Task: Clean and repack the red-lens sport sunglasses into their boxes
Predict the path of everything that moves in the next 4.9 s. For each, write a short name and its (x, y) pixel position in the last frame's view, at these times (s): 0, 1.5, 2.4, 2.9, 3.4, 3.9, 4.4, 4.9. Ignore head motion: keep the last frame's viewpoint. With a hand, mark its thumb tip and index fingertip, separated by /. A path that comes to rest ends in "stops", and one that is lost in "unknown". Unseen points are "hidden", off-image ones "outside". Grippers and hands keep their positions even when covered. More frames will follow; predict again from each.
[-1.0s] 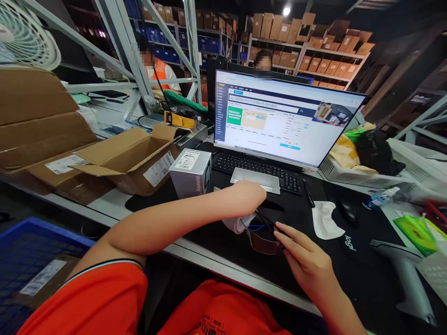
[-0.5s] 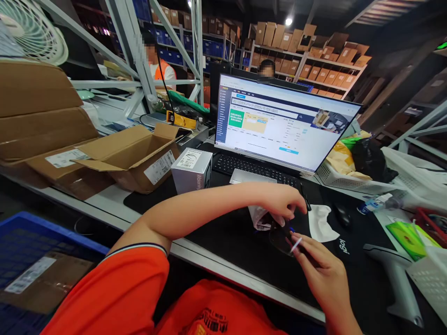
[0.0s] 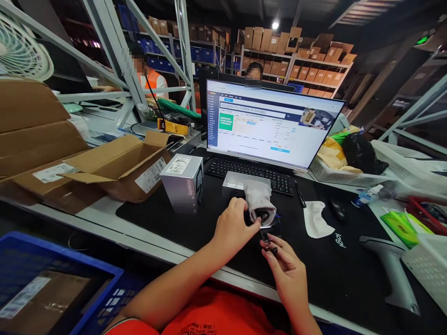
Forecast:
sport sunglasses: (267, 231) (240, 219) hidden hidden hidden hidden hidden hidden
grey drawstring pouch: (258, 200) (233, 199) (232, 205) (237, 213) (251, 217) (255, 224) (329, 221) (250, 222)
black zippered glasses case: (258, 205) (258, 205) (258, 205) (258, 205) (258, 205) (258, 205) (250, 222) (244, 235)
left hand: (253, 219)/(247, 214) (226, 210)/(222, 222) (228, 230)/(226, 236) (224, 239)/(215, 251) (225, 218)/(224, 223) (248, 228)/(246, 231) (230, 234)/(241, 232) (233, 248)/(248, 245)
right hand: (268, 252)/(263, 245) (250, 217)/(245, 217) (251, 216)/(250, 219) (297, 202)/(295, 203) (331, 228)/(329, 226) (258, 236)/(256, 212) (318, 215)/(335, 201) (258, 228)/(258, 226)

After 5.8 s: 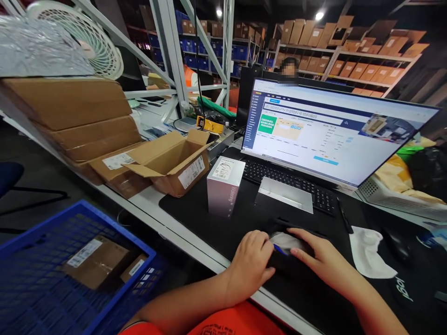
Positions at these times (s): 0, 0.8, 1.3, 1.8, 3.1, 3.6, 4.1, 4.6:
black zippered glasses case: (288, 248) (301, 248) (322, 259) (306, 251) (315, 241) (326, 260) (334, 244) (408, 264)
silver inner box tray: (284, 197) (284, 197) (284, 197) (284, 197) (284, 197) (284, 197) (284, 197) (290, 204)
left hand: (272, 264)/(273, 253) (276, 263)/(289, 259) (277, 257)/(299, 234) (266, 247)/(286, 225) (296, 278)/(289, 212) (282, 262)/(320, 232) (297, 255)/(323, 221) (270, 209)/(270, 214)
right hand: (292, 248)/(286, 231) (301, 273)/(298, 258) (317, 280)/(330, 261) (319, 264)/(321, 279) (340, 263)/(329, 284) (367, 225)/(364, 244) (341, 253)/(343, 220) outside/(438, 238)

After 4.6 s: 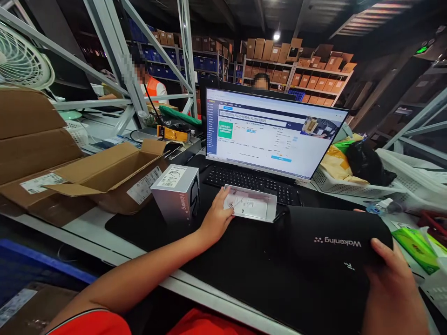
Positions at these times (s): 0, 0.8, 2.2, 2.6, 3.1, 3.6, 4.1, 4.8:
black zippered glasses case: (335, 240) (263, 238) (259, 235) (255, 236) (249, 235) (254, 237) (290, 242) (271, 258)
silver inner box tray: (250, 205) (258, 256) (258, 240) (256, 241) (251, 238) (254, 240) (283, 245) (270, 264)
sunglasses box sleeve with printed picture: (177, 193) (177, 193) (177, 193) (177, 193) (178, 201) (190, 197) (212, 223) (214, 240)
left hand: (231, 213)/(232, 217) (232, 257)/(229, 244) (250, 254)/(258, 227) (250, 264)/(258, 224) (192, 206)/(200, 157) (159, 216)/(155, 172) (176, 240)/(187, 199) (184, 257)/(197, 211)
right hand: (367, 232)/(358, 214) (285, 230)/(294, 226) (291, 251)/(289, 255) (264, 262)/(280, 249) (263, 259)/(275, 252) (267, 261)/(283, 256) (292, 273)/(318, 270) (265, 268)/(284, 275)

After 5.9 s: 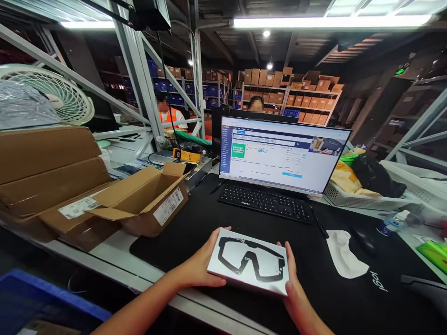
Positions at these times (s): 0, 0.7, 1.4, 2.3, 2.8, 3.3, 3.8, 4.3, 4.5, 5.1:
sunglasses box sleeve with printed picture: (250, 262) (274, 243) (258, 240) (259, 250) stops
black computer mouse: (363, 241) (363, 241) (363, 241) (358, 237) (359, 237) (364, 234) (370, 229) (358, 235) stops
right hand: (287, 282)/(285, 243) (269, 285)/(269, 235) (317, 233)/(314, 224) (351, 235)/(352, 228) (351, 234)/(353, 229) unknown

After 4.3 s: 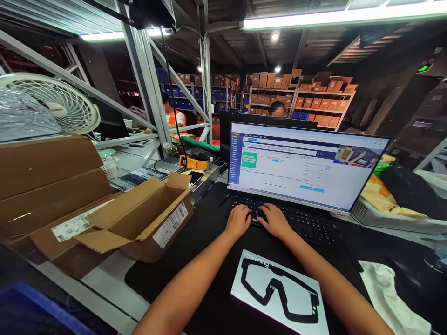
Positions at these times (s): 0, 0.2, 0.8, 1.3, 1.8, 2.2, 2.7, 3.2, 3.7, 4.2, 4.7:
left hand: (249, 216)/(251, 213) (248, 214)/(247, 207) (253, 215)/(245, 204) (252, 215)/(246, 207) (230, 213)/(235, 205) (229, 212)/(235, 211) (251, 218)/(253, 211) (251, 216)/(250, 210) (251, 216)/(246, 204) (252, 216)/(245, 205) (253, 219)/(250, 209)
right hand: (261, 217)/(260, 209) (259, 214)/(261, 208) (260, 216)/(262, 210) (276, 211)/(284, 209) (277, 211)/(281, 206) (273, 213)/(273, 208) (265, 212)/(263, 208) (281, 217)/(271, 209) (266, 213)/(265, 211) (265, 216)/(264, 212) (265, 218)/(262, 211)

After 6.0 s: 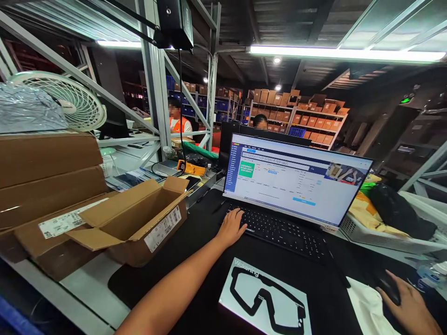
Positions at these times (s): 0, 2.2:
sunglasses box sleeve with printed picture: (267, 300) (257, 255)
black computer mouse: (388, 286) (423, 297)
left hand: (244, 223)/(244, 212) (237, 254)/(236, 230)
right hand: (382, 286)/(384, 270) outside

